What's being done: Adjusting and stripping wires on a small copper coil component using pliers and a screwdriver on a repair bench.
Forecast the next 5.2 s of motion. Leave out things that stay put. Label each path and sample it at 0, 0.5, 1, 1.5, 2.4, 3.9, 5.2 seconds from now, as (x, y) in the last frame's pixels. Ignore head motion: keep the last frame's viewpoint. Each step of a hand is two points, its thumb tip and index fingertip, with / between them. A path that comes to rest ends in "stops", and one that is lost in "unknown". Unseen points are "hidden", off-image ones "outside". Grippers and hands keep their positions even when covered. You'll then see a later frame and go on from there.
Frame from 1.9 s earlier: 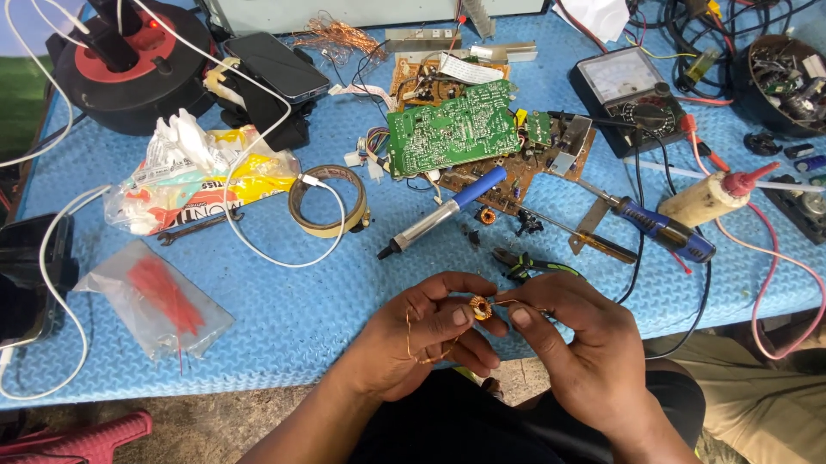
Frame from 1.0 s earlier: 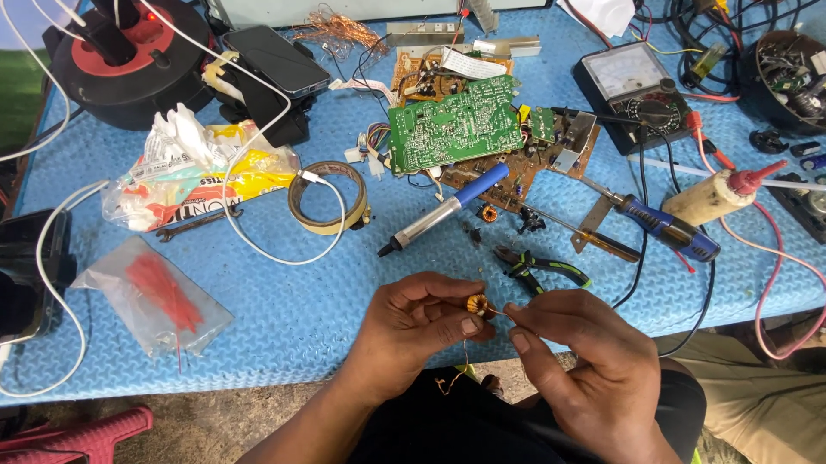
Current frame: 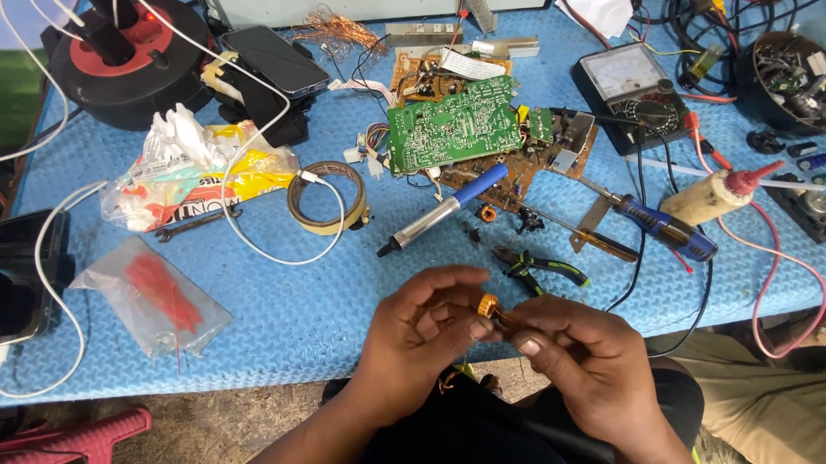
left hand: (485, 327)/(485, 278) (477, 321)/(478, 292) (485, 330)/(480, 306) (483, 331)/(488, 311) (487, 324)/(496, 309) (474, 320)/(488, 311) (481, 318)/(479, 295)
right hand: (522, 339)/(508, 326) (517, 352)/(510, 312) (516, 344)/(519, 323) (501, 337)/(503, 314) (515, 336)/(506, 317) (507, 357)/(511, 337) (517, 334)/(521, 325)

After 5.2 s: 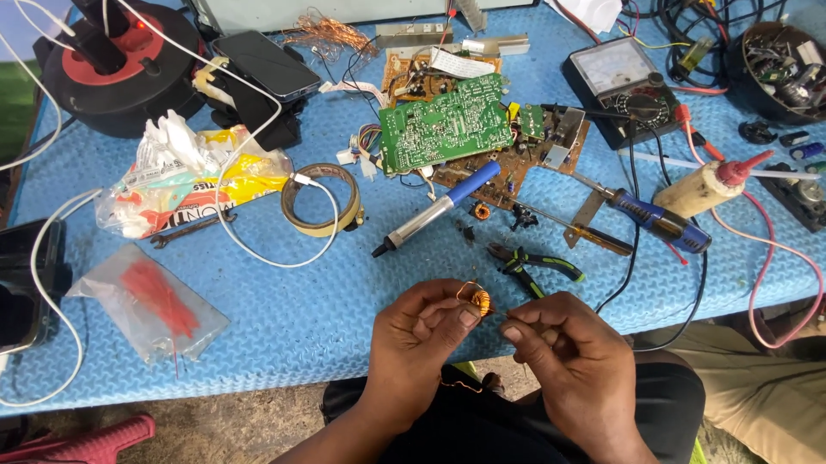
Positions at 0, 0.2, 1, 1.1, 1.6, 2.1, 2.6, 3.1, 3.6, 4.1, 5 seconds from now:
small yellow toroid coil with copper wire: (481, 303) (482, 306) (484, 303) (487, 305) (492, 314) (496, 314) (501, 321) (488, 308) (489, 314) (471, 341) (478, 303)
left hand: (473, 315)/(472, 292) (473, 318)/(475, 297) (471, 311)/(475, 297) (477, 318)/(481, 296) (478, 315)/(488, 305) (480, 316)/(489, 297) (514, 342)/(511, 319) (493, 319)/(487, 296) (485, 321)/(483, 307) (463, 334)/(474, 308) (473, 316)/(484, 284)
right hand: (511, 330)/(515, 321) (508, 332)/(511, 325) (514, 326)/(510, 324) (516, 331)/(513, 325) (507, 341)/(505, 315) (491, 340)/(504, 325) (520, 315)/(509, 300) (556, 280)/(539, 277) (511, 329)/(506, 314) (499, 349)/(489, 338) (520, 316)/(501, 302)

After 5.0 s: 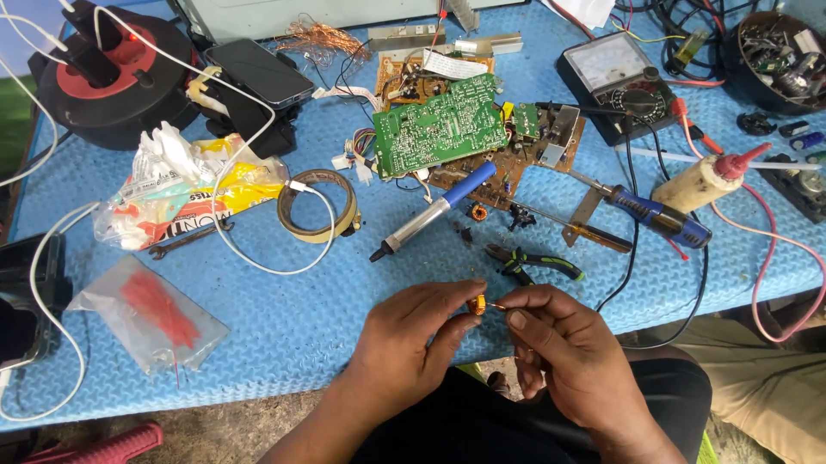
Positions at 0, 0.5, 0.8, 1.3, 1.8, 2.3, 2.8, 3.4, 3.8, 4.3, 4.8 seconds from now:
small yellow toroid coil with copper wire: (478, 305) (491, 320) (494, 315) (475, 296) (483, 306) (476, 307) (483, 312) (471, 301) (480, 315) (488, 312) (454, 301)
left hand: (472, 319)/(482, 287) (489, 333)/(500, 300) (492, 329)/(501, 291) (481, 310)/(483, 278) (485, 319)/(489, 287) (466, 319)/(480, 289) (480, 323)/(497, 299) (463, 313)/(484, 292) (477, 327)/(494, 300) (484, 319)/(501, 301) (460, 316)/(465, 279)
right hand: (521, 316)/(501, 303) (523, 323)/(510, 305) (516, 326)/(506, 308) (497, 369)/(486, 309) (499, 345)/(515, 322) (511, 320)/(490, 314) (517, 329)/(495, 320) (513, 335)/(488, 315) (513, 336)/(493, 318) (509, 331)/(501, 303) (508, 296)/(526, 240)

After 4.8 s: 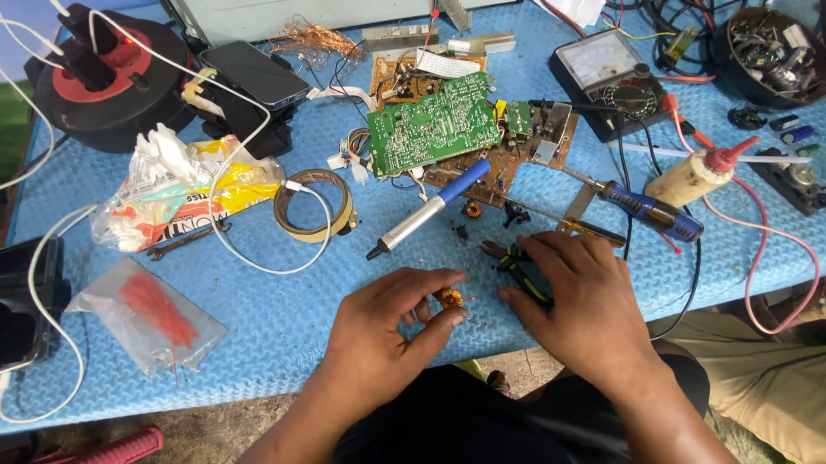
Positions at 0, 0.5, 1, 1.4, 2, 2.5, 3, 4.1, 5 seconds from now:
small yellow toroid coil with copper wire: (450, 298) (449, 290) (469, 303) (476, 305) (464, 293) (465, 304) (463, 306) (448, 296) (455, 303)
black and green cutting pliers: (520, 263) (523, 314) (517, 315) (529, 324) (519, 315) (522, 325) (518, 327) (520, 324) (543, 315)
left hand: (457, 313)/(461, 276) (461, 306)/(452, 277) (482, 312)/(477, 281) (484, 316)/(480, 290) (474, 308)/(467, 277) (474, 323)/(470, 285) (468, 325)/(469, 287) (459, 311)/(458, 280) (464, 321)/(463, 294)
right hand: (504, 293)/(522, 237) (513, 333)/(523, 284) (503, 343)/(521, 283) (519, 342)/(524, 294) (506, 342)/(520, 284) (514, 352)/(515, 293) (509, 356)/(511, 296) (520, 343)/(518, 309) (564, 322)/(529, 290)

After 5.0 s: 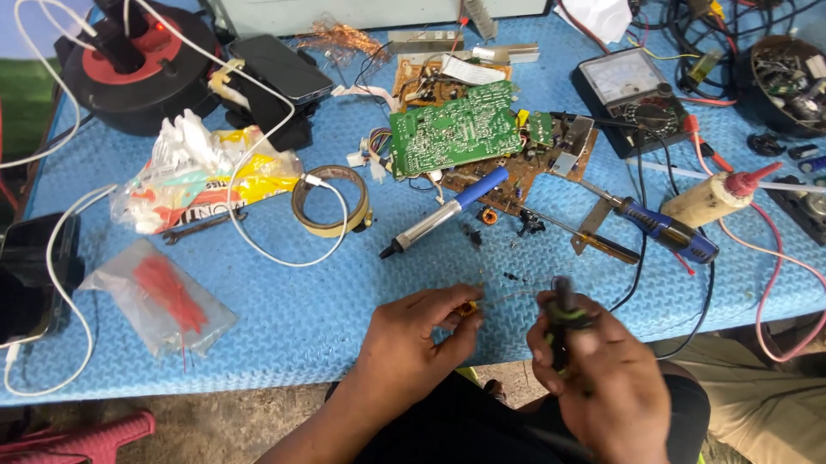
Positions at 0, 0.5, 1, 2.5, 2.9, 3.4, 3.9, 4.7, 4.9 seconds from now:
small yellow toroid coil with copper wire: (470, 305) (421, 271) (456, 281) (491, 315) (491, 312) (485, 302) (487, 295) (483, 295) (480, 297)
black and green cutting pliers: (564, 322) (553, 283) (553, 272) stops
left hand: (478, 324)/(478, 297) (428, 285)/(432, 252) (454, 290)/(456, 276) (466, 335)/(497, 323) (477, 318)/(497, 297) (477, 311)/(499, 291) (485, 312)/(495, 281) (476, 307)/(488, 276) (472, 309)/(486, 277)
right hand: (579, 331)/(543, 299) (544, 301)/(561, 261) (516, 347)/(506, 338) (524, 312)/(514, 315) (525, 303)/(517, 309) (522, 303)/(520, 287) (533, 312)/(524, 297) (524, 317)/(525, 280) (532, 328)/(523, 320)

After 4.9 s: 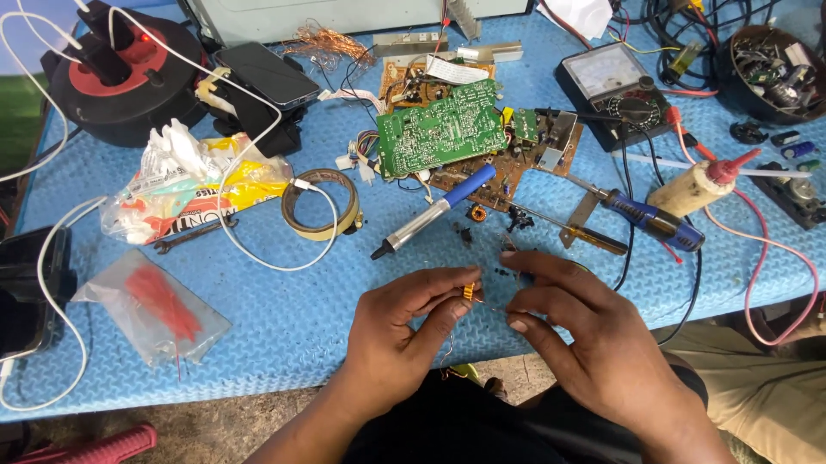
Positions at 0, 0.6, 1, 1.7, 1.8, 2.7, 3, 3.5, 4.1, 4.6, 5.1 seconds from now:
small yellow toroid coil with copper wire: (469, 293) (466, 299) (466, 297) (458, 295) (465, 297) (464, 299) (467, 305) (469, 305) (478, 329) (470, 282) hidden
left hand: (461, 304)/(474, 272) (463, 313)/(475, 283) (457, 309)/(475, 276) (453, 307)/(464, 276) (460, 312)/(467, 277) (462, 319)/(455, 287) (463, 327)/(462, 296) (462, 324)/(463, 295) (477, 346)/(475, 323) (466, 298)/(468, 270) (485, 285)/(497, 265)
right hand: (521, 320)/(513, 313) (506, 320)/(504, 306) (499, 325)/(494, 289) (505, 317)/(500, 292) (509, 315)/(507, 301) (517, 323)/(508, 310) (511, 330)/(497, 307) (504, 335)/(500, 309) (507, 348)/(490, 335) (514, 304)/(527, 275) (518, 304)/(510, 307)

